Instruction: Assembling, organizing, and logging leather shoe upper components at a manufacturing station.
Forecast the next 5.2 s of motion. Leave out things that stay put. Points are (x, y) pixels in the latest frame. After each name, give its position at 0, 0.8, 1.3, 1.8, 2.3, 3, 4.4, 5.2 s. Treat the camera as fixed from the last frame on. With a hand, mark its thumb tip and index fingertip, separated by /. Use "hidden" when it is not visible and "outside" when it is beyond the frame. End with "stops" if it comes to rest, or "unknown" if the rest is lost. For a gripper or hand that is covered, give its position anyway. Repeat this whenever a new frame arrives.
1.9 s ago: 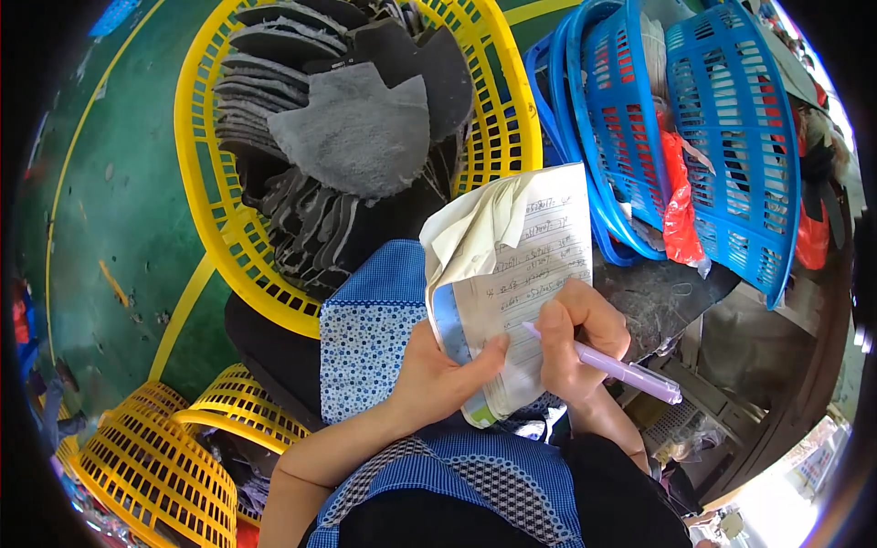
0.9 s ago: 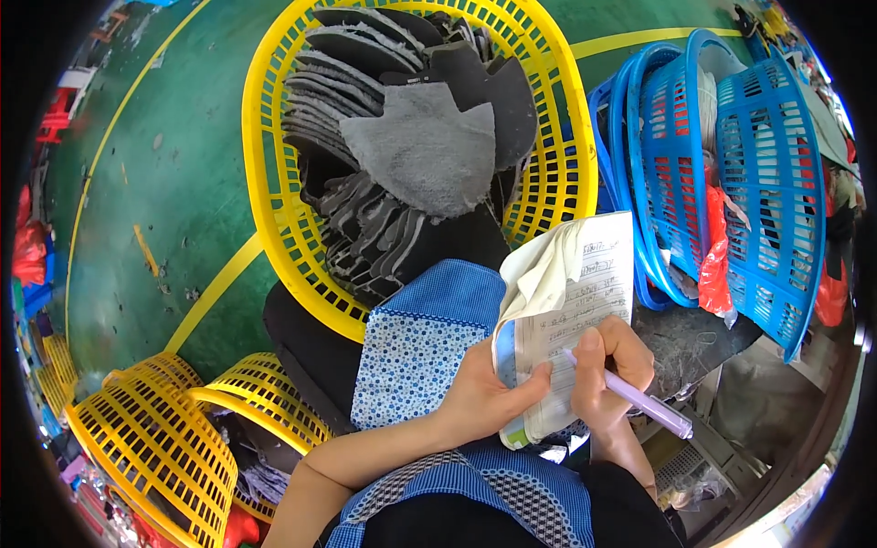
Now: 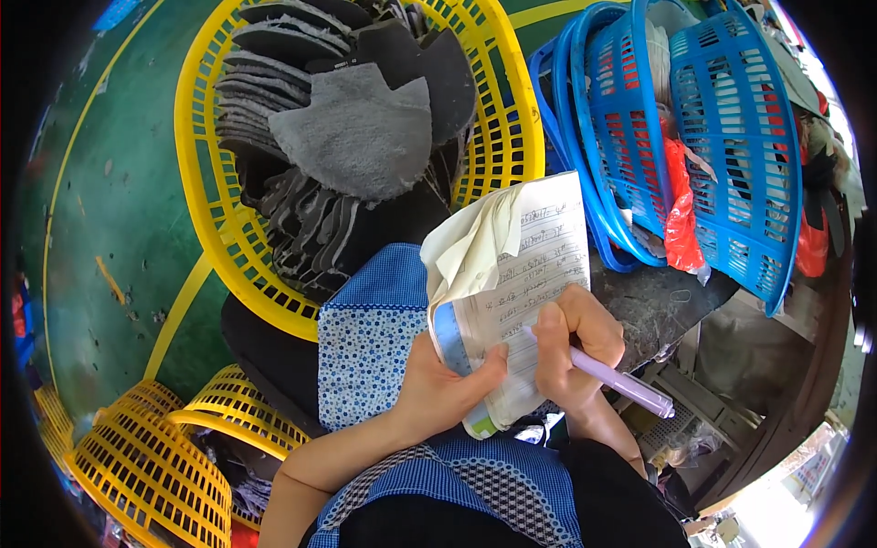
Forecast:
handwritten notebook: (504, 299) (502, 300) (492, 303) (497, 302) (498, 305) (358, 263) (340, 287) (261, 360)
light purple pen: (600, 371) (622, 360) (612, 358) (605, 359) (607, 360) (664, 174) (508, 88) (302, 356)
left hand: (505, 354)/(504, 318) (500, 357)/(496, 318) (491, 349)/(485, 316) (495, 349)/(489, 318) (498, 356)/(480, 310) (364, 306)/(342, 275) (344, 328)/(321, 298) (279, 386)/(267, 371)
right hand: (542, 304)/(557, 337) (564, 307)/(571, 340) (549, 306)/(562, 337) (548, 303)/(565, 337) (556, 305)/(567, 336) (611, 135)/(590, 150) (454, 57)/(433, 51) (253, 349)/(270, 358)

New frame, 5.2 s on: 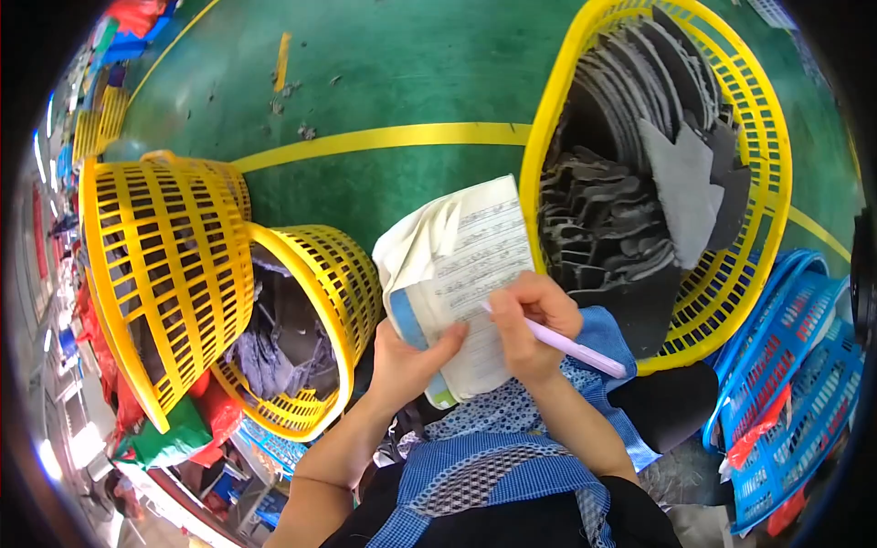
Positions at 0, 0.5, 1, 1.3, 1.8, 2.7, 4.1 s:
handwritten notebook: (459, 288) (448, 293) (443, 295) (445, 293) (441, 292) (429, 290) (428, 295)
light purple pen: (555, 340) (553, 350) (545, 351) (554, 348) (554, 348) (538, 350) (552, 337)
left hand: (461, 326)/(452, 300) (455, 332)/(447, 301) (452, 337)/(442, 302) (455, 335)/(444, 302) (452, 333)/(442, 299) (432, 332)/(398, 288) (440, 338)/(422, 300)

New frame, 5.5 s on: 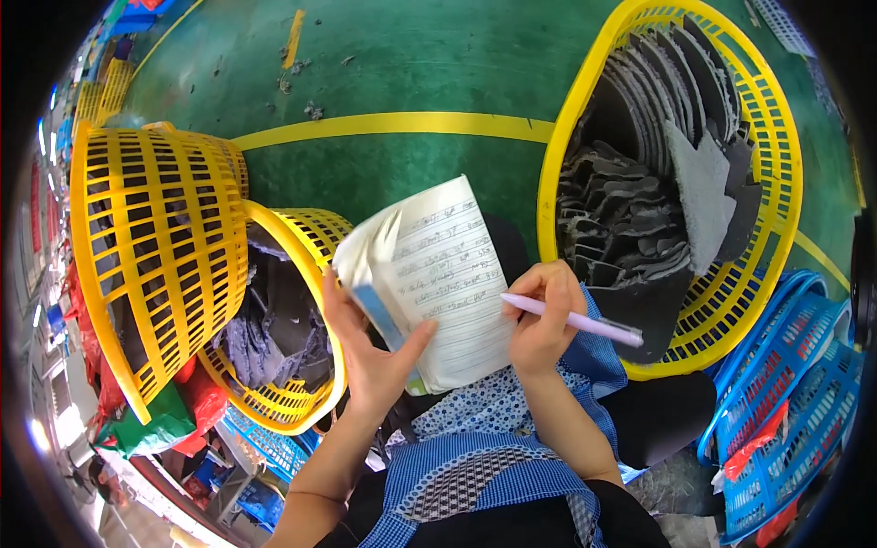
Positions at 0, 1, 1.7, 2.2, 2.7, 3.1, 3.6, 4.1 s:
handwritten notebook: (432, 285) (409, 273) (410, 275) (411, 278) (415, 279) (438, 280) (401, 387) outside
light purple pen: (571, 319) (522, 305) (524, 311) (529, 320) (530, 322) (564, 299) (495, 329) (255, 503)
left hand: (410, 315)/(353, 282) (484, 350)/(476, 306) (484, 354)/(475, 313) (487, 357)/(479, 310) (487, 359)/(482, 311) (507, 366)/(503, 312) (440, 436)/(343, 407) outside
right hand: (555, 276)/(522, 298) (483, 256)/(490, 282) (490, 260)/(495, 286) (497, 265)/(499, 291) (503, 268)/(501, 293) (523, 250)/(507, 257) (444, 360)/(442, 344) (266, 525)/(279, 518)

